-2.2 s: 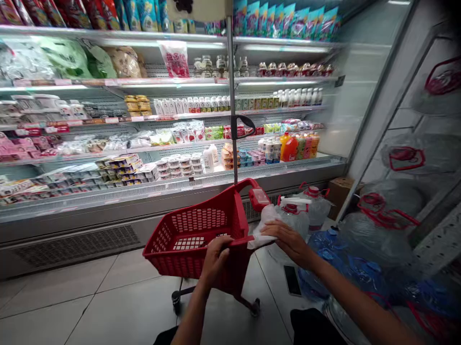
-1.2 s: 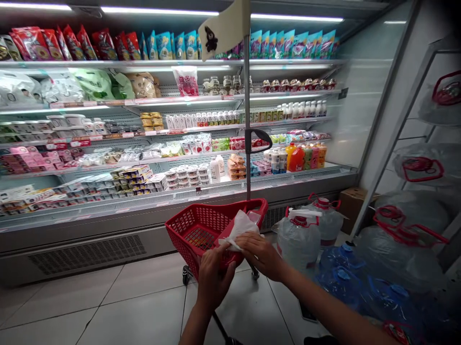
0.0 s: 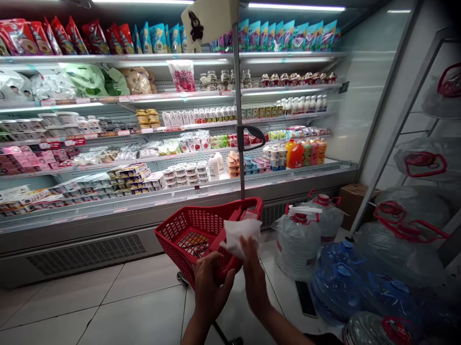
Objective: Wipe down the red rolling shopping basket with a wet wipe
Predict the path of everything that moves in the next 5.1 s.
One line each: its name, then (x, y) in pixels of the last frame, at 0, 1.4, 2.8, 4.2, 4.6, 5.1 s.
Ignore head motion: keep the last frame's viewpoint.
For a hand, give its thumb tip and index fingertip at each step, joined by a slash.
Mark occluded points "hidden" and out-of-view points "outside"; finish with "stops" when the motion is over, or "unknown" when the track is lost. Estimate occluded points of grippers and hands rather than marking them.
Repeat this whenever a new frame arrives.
red rolling shopping basket: (206, 239) (201, 248) (213, 252) (211, 244) (211, 241) (215, 241)
white wet wipe: (241, 236) (250, 212) (244, 236) (233, 244) (240, 234) (253, 212)
left hand: (230, 269)/(221, 258) (234, 260)/(233, 236) (229, 262)/(232, 249) (204, 279)/(207, 258) (209, 276)/(208, 254) (194, 280)/(192, 257)
right hand: (246, 261)/(243, 240) (258, 222)/(249, 214) (239, 253)/(232, 241) (236, 254)/(224, 246) (238, 248)/(229, 236) (257, 222)/(249, 211)

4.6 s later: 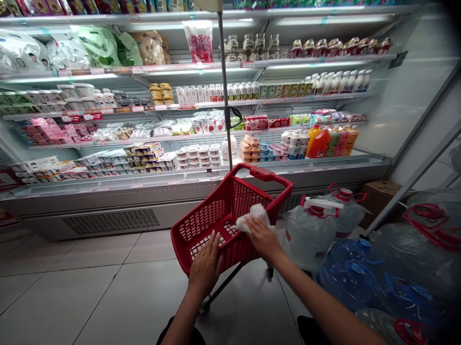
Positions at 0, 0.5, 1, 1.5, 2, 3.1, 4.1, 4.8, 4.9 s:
red rolling shopping basket: (223, 223) (227, 224) (231, 221) (235, 219) (238, 223) (243, 227) stops
white wet wipe: (253, 219) (269, 198) (249, 226) (248, 242) (263, 236) (266, 223) (254, 258) (251, 272) (244, 293)
left hand: (220, 255)/(220, 235) (205, 257)/(204, 236) (229, 267)/(226, 244) (229, 272)/(224, 244) (234, 282)/(228, 251) (239, 290)/(234, 258) (242, 294)/(239, 262) (241, 293)/(237, 260) (242, 292)/(235, 258)
right hand: (249, 232)/(242, 220) (272, 210)/(264, 197) (251, 235)/(241, 225) (244, 265)/(235, 250) (266, 229)/(256, 219) (271, 231)/(261, 223) (259, 273)/(249, 260) (258, 285)/(242, 272) (255, 307)/(237, 294)

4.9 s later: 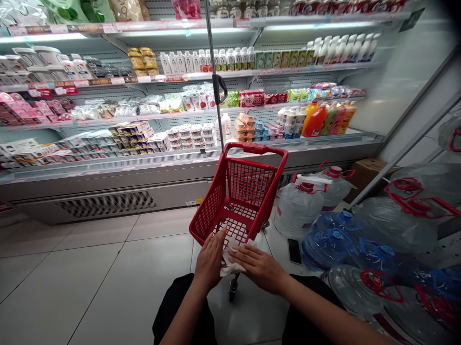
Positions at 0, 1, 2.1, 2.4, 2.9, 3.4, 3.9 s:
red rolling shopping basket: (236, 203) (240, 199) (234, 198) (230, 194) (225, 196) (228, 194) (230, 194)
white wet wipe: (235, 257) (259, 229) (261, 221) (262, 214) (263, 210) (254, 230) (283, 197)
left hand: (233, 257)/(227, 229) (232, 242)/(230, 222) (238, 242)/(242, 231) (245, 236)/(246, 220) (245, 243)/(246, 227) (249, 240)/(250, 218) (236, 209)/(237, 199)
right hand: (244, 267)/(229, 257) (264, 237)/(255, 224) (267, 230)/(263, 214) (266, 221)/(263, 206) (270, 214)/(266, 201) (257, 243)/(251, 226) (288, 204)/(286, 192)

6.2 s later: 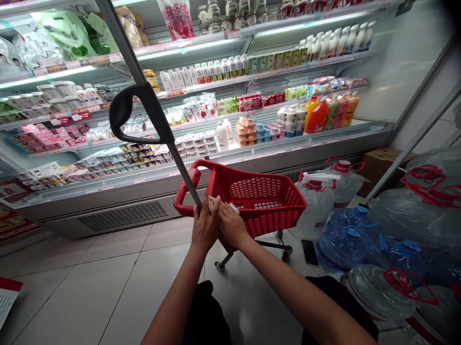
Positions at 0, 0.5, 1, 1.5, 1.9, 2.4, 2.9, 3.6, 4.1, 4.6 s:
white wet wipe: (225, 205) (232, 203) (256, 202) (236, 201) (252, 202) (267, 206) (232, 205) (242, 206) (265, 204) (254, 202)
left hand: (215, 217)/(220, 198) (218, 220)/(222, 200) (220, 223)/(223, 202) (222, 220)/(228, 199) (229, 223)/(229, 203) (221, 225)/(224, 207) (229, 224)/(231, 204) (231, 224)/(233, 205) (229, 216)/(228, 200) (252, 215)/(256, 204)
right hand: (217, 217)/(211, 202) (234, 210)/(230, 198) (259, 209)/(256, 199) (239, 210)/(234, 198) (257, 209)/(250, 196) (280, 214)/(272, 202) (237, 214)/(230, 202) (249, 214)/(243, 201) (270, 214)/(265, 202) (258, 213)/(253, 208)

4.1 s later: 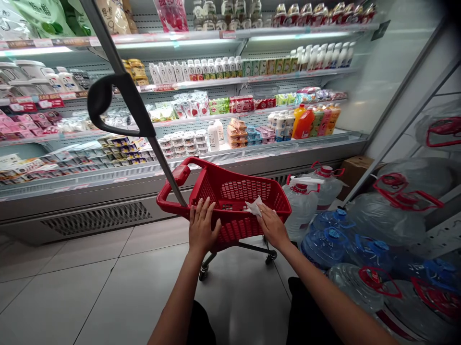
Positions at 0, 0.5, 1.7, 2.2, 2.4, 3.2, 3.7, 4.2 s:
white wet wipe: (254, 207) (244, 205) (249, 209) (219, 195) (218, 211) (228, 220) (224, 224) (213, 214)
left hand: (218, 220)/(217, 203) (242, 218)/(246, 207) (234, 213)/(243, 208) (210, 205)/(213, 204) (211, 213)/(215, 211) (216, 232)/(229, 223) (216, 234)/(224, 221) (211, 225)/(214, 212)
right hand: (259, 217)/(255, 205) (248, 216)/(242, 211) (275, 216)/(269, 210) (260, 228)/(252, 217) (254, 233)/(247, 225) (249, 237)/(244, 234) (239, 242)/(237, 237) (249, 224)/(245, 223)

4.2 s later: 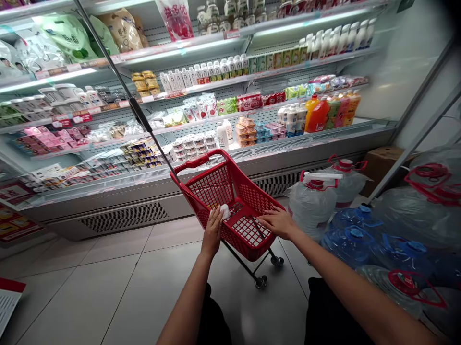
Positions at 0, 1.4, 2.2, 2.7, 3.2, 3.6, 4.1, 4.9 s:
red rolling shopping basket: (230, 204) (253, 214) (249, 214) (250, 213) stops
white wet wipe: (224, 212) (256, 247) (247, 254) (244, 243) (228, 240) (224, 238) (249, 247) (213, 234)
left hand: (222, 222)/(224, 210) (258, 262)/(262, 245) (264, 271)/(270, 255) (231, 264)/(246, 252) (226, 262)/(233, 244) (217, 261)/(227, 242) (239, 274)/(252, 257) (211, 258)/(219, 239)
right hand: (260, 221)/(256, 220) (279, 229)/(276, 212) (266, 237)/(262, 220) (268, 237)/(262, 220) (268, 236)/(262, 219) (272, 236)/(264, 218) (267, 240)/(260, 223) (263, 242)/(258, 225)

